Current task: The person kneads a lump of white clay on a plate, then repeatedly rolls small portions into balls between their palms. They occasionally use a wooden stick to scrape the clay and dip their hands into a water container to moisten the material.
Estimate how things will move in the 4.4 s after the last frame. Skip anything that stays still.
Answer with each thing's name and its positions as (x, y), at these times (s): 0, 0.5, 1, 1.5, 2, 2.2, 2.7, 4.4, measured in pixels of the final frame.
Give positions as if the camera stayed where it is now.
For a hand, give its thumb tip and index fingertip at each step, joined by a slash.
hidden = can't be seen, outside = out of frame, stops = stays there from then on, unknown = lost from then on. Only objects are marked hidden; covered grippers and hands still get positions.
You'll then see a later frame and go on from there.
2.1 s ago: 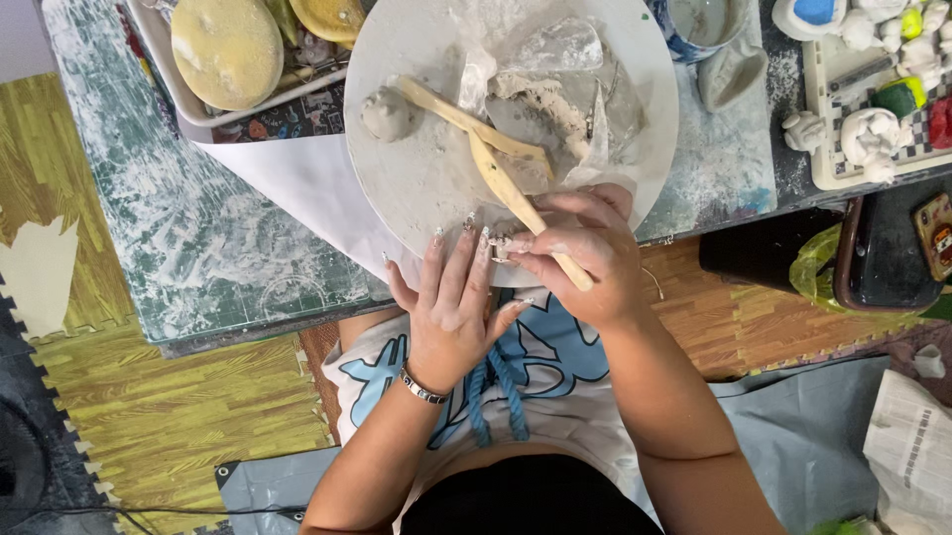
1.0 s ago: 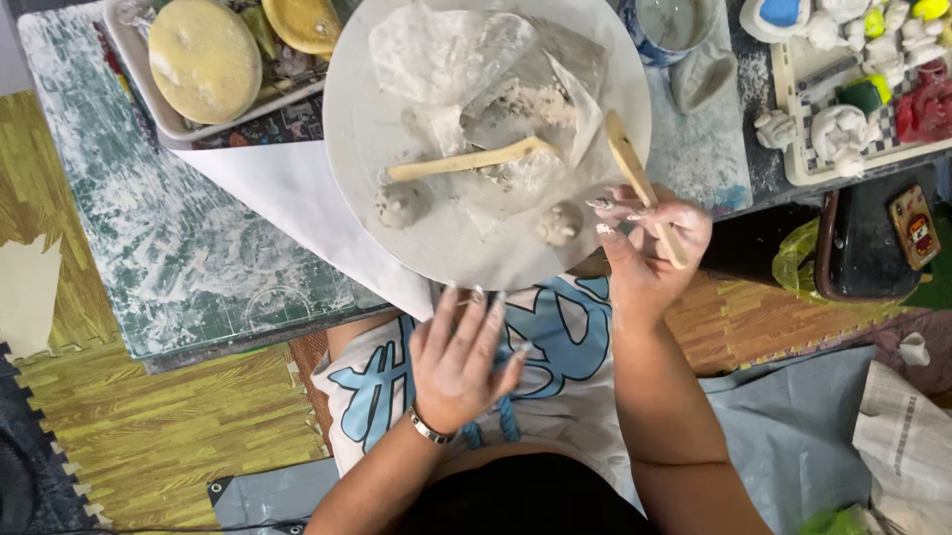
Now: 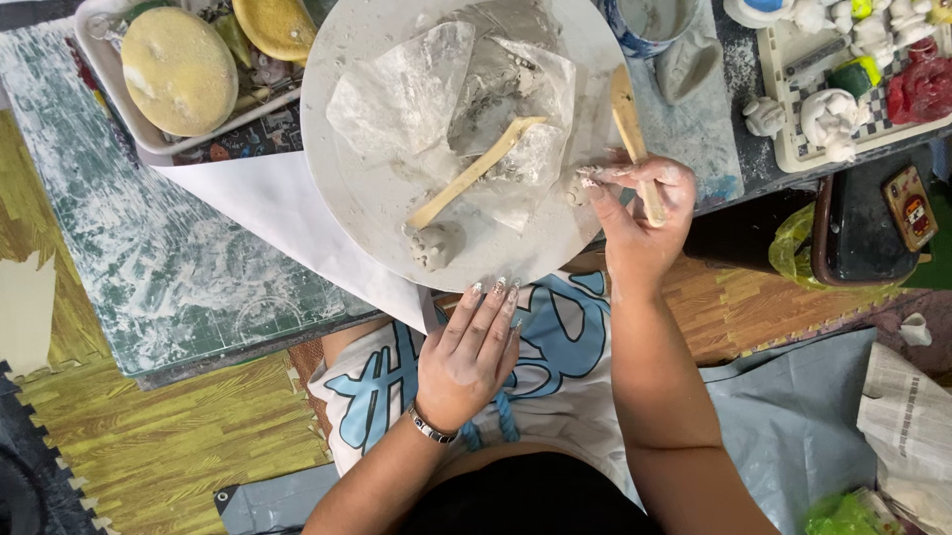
round white turntable plate: (466, 128) (466, 128) (468, 123) (476, 133) (486, 133) stops
wooden clay knife: (637, 146) (636, 140) (657, 137) (703, 86) (469, 334) (436, 328) (383, 282) hidden
wooden sculpting tool with angled tip: (476, 169) (476, 169) (476, 169) (509, 173) (531, 161) stops
small round clay figure: (583, 187) (583, 184) (586, 174) (597, 111) (602, 72) stops
small round clay figure: (434, 245) (434, 245) (434, 245) (519, 255) (550, 231) (550, 231) (543, 236) (564, 244)
left hand: (509, 326)/(511, 295) (508, 324)/(510, 294) (522, 334)/(522, 296) (484, 361)/(476, 325) (441, 366)/(469, 315) (417, 324)/(441, 320) (374, 285)/(383, 278) (539, 304)/(491, 255)
right hand: (589, 187)/(637, 175) (590, 180)/(639, 170) (653, 162)/(657, 152) (755, 167)/(719, 141) (532, 422)/(517, 386) (526, 426)/(499, 378) (551, 243)/(553, 217) outside

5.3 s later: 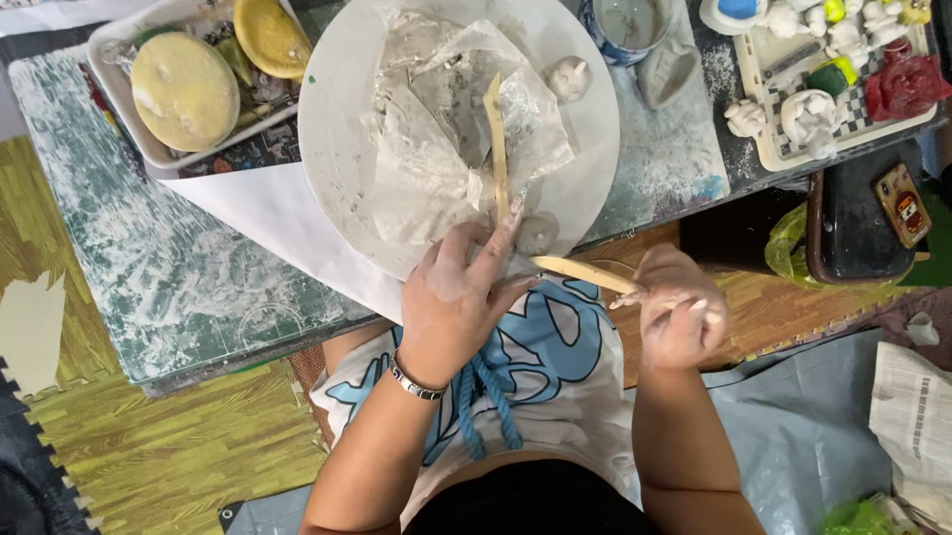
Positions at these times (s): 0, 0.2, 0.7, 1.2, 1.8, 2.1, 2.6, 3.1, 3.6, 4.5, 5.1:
round white turntable plate: (458, 134) (458, 134) (458, 134) (458, 134) (458, 134) (458, 134) (458, 134) (459, 128) (475, 143) (465, 147) (476, 143)
wooden clay knife: (607, 279) (601, 276) (603, 277) (681, 229) (579, 251) (584, 255) (588, 252) (610, 219) (740, 185) (582, 202) (604, 138)
wooden sculpting tool with angled tip: (498, 152) (498, 152) (498, 152) (498, 152) (498, 152) (498, 152) (498, 152) (498, 152) (499, 198) (419, 155) (438, 171)
small round clay figure: (568, 77) (568, 77) (568, 77) (568, 77) (568, 77) (568, 77) (568, 77) (568, 77) (602, 153) (466, 265) (530, 246)
small round clay figure: (537, 233) (537, 233) (537, 233) (537, 233) (537, 233) (537, 233) (537, 233) (537, 233) (496, 273) (335, 151) (371, 210)
clay lump in plastic wrap: (458, 123) (458, 123) (458, 123) (458, 123) (458, 123) (458, 123) (458, 123) (458, 123) (474, 123) (486, 110) (483, 111)
left hand: (531, 285)/(515, 207) (530, 284)/(511, 203) (527, 279)/(510, 204) (519, 267)/(500, 200) (487, 261)/(474, 205) (484, 261)/(468, 206) (484, 258)/(475, 226) (482, 252)/(468, 257) (398, 229)/(401, 239) (347, 316)/(332, 272) (488, 361)/(454, 294)
right hand: (696, 311)/(655, 290) (685, 316)/(641, 295) (689, 314)/(644, 294) (730, 302)/(712, 274) (512, 291)/(541, 287) (514, 291)/(542, 288) (515, 296)/(549, 288) (544, 263)/(581, 265) (670, 264)/(665, 231) (520, 271)/(547, 236) (495, 272)/(569, 215)

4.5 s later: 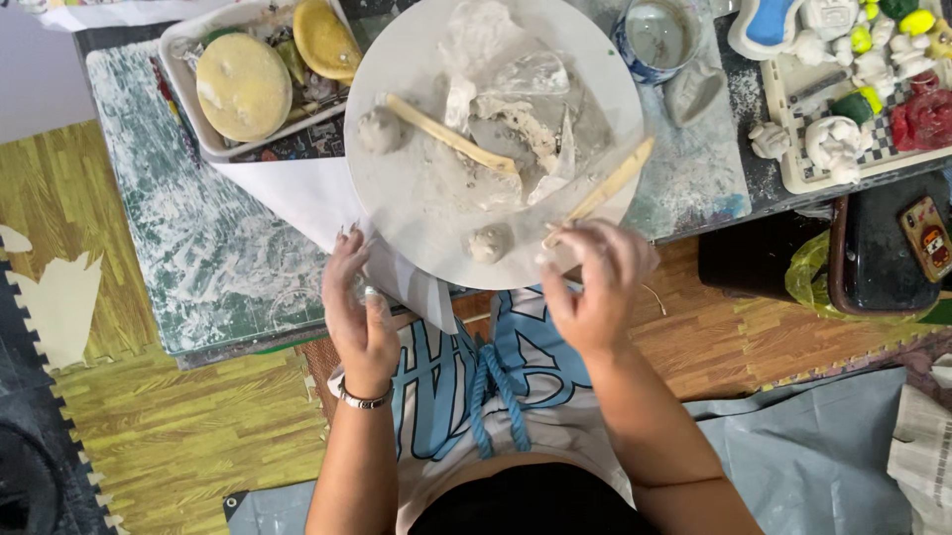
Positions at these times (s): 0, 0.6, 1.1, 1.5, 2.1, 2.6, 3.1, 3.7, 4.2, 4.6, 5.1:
wooden clay knife: (599, 193) (622, 134) (607, 95) (631, 110) (631, 110) (631, 110) (628, 107) (578, 52) (594, 70) stops
wooden sculpting tool with angled tip: (454, 140) (469, 158) (473, 173) (470, 165) (470, 165) (470, 165) (480, 167) (498, 179) stops
small round clay figure: (489, 242) (549, 233) (573, 214) (667, 187) (701, 158) (670, 157) (660, 160) stops
small round clay figure: (382, 129) (408, 187) (429, 218) (428, 196) (428, 196) (428, 196) (431, 203) (473, 245) (489, 249) (512, 253) (716, 167)
clay lump in plastic wrap: (515, 107) (511, 111) (496, 118) (495, 113) stops
left hand: (376, 287)/(365, 248) (503, 344)/(475, 278) (531, 338)/(518, 288) (518, 329)/(509, 282) (480, 314)/(472, 278) (480, 317)/(474, 281) (504, 323)/(502, 283) (577, 314)/(588, 276) (574, 306)/(590, 268) (565, 322)/(585, 284) (531, 318)/(540, 289)
right hand: (539, 256)/(566, 222) (514, 258)/(586, 204) (544, 233)/(606, 181) (644, 202)/(725, 143) (691, 182)/(718, 111) (674, 189)/(664, 127) (690, 167)/(704, 134) (448, 272)/(472, 189) (469, 272)/(495, 197) (500, 280)/(538, 211) (693, 184)/(733, 118)

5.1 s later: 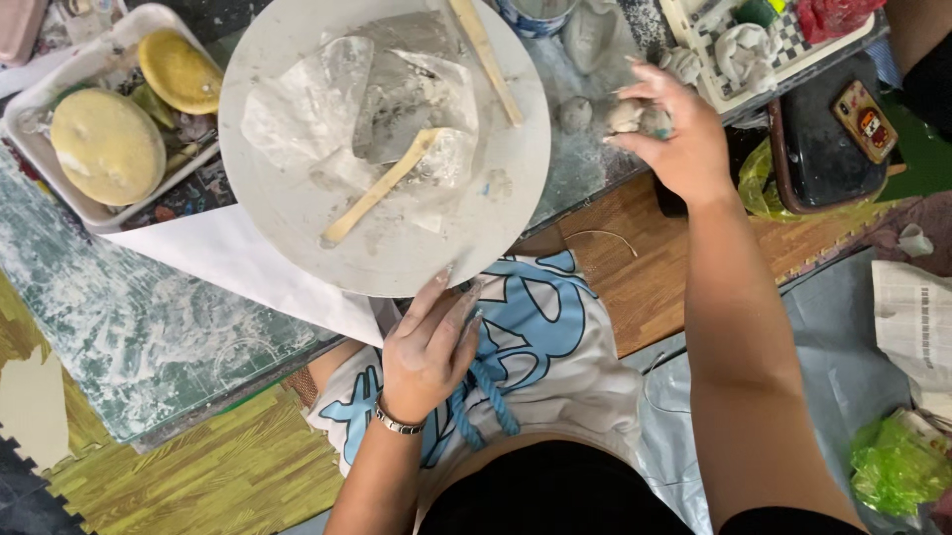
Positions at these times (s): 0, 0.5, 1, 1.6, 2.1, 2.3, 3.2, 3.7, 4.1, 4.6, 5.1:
wooden sculpting tool with angled tip: (384, 186) (384, 186) (384, 186) (384, 186) hidden hidden (405, 70) (374, 108) (350, 137) (375, 105) (399, 73)
small round clay figure: (631, 117) (608, 130) stops
clay lump in plastic wrap: (375, 110) (375, 110) (375, 110) (375, 110) (375, 110) (391, 116) (409, 129) (405, 132) (402, 128) (411, 139) (409, 126)
left hand: (472, 320)/(470, 291) (468, 315)/(471, 294) (463, 326)/(461, 302) (428, 347)/(420, 308) (289, 173)/(198, 88) (332, 107)/(285, 26) (382, 103)/(349, 45) (401, 124)/(339, 36) (380, 126)/(343, 43) (387, 127)/(347, 43) (402, 124)/(342, 36)
right hand: (613, 140)/(634, 63) (606, 147)/(621, 76) (637, 135)/(666, 91) (431, 219)/(407, 188) (380, 259)/(348, 240) (414, 220)/(396, 217) outside/(433, 7) (373, 49)/(402, 89) (335, 160)/(365, 144) (349, 103)/(377, 119) outside

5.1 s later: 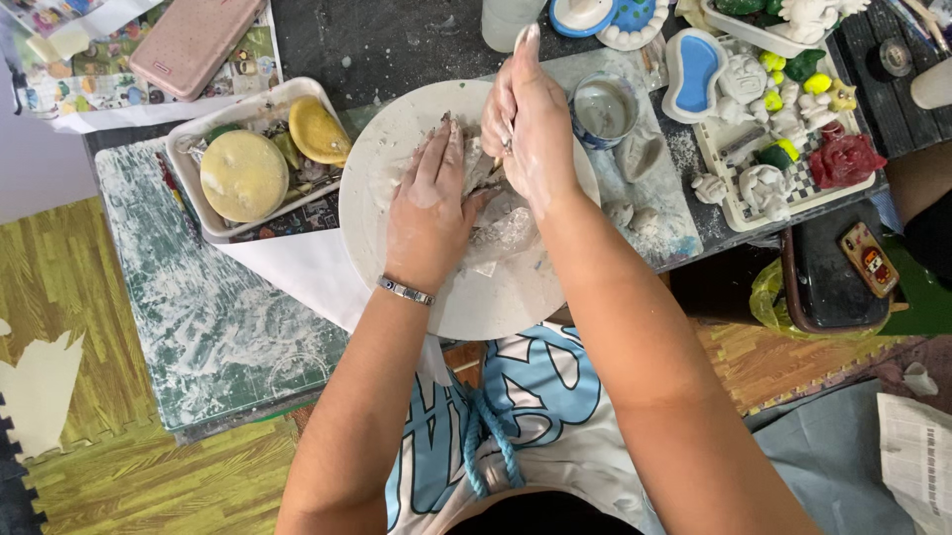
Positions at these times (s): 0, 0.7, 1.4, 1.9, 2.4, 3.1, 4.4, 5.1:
wooden sculpting tool with angled tip: (498, 160) hidden hidden hidden (491, 179) hidden (520, 96) hidden
right hand: (544, 42)/(518, 111) (533, 121)/(518, 168) (508, 143)/(503, 177) (543, 105)/(521, 150) (549, 99)/(524, 152) (552, 157)/(533, 191) (517, 97)/(503, 126) (527, 86)/(519, 139)

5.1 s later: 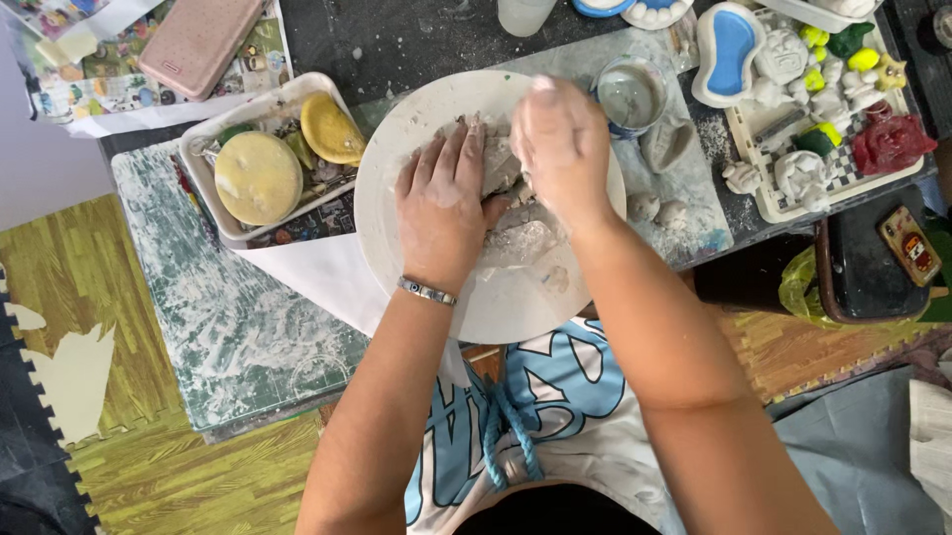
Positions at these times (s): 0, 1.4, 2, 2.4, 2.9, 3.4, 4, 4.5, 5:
wooden sculpting tool with angled tip: hidden hidden hidden hidden (525, 181) (523, 187) (668, 173) (570, 120) (542, 125)
clay lump in plastic wrap: (498, 190) (498, 193) (497, 192) (497, 193) (496, 195) (493, 193) (493, 201) stops
left hand: (502, 201)/(473, 123) (507, 214)/(511, 146) (507, 211)/(516, 147) (510, 202)/(522, 152) (526, 213)/(523, 152) (523, 213)/(515, 152) (513, 272)/(514, 225) (454, 280)/(463, 257) (440, 262)/(459, 292)
right hand: (553, 79)/(541, 134) (598, 125)/(554, 169) (628, 66)/(573, 130) (639, 47)/(581, 114) (619, 36)/(573, 110) (624, 55)/(566, 119) (800, 136)/(720, 134) (668, 140)/(650, 125) (576, 167)/(577, 157)

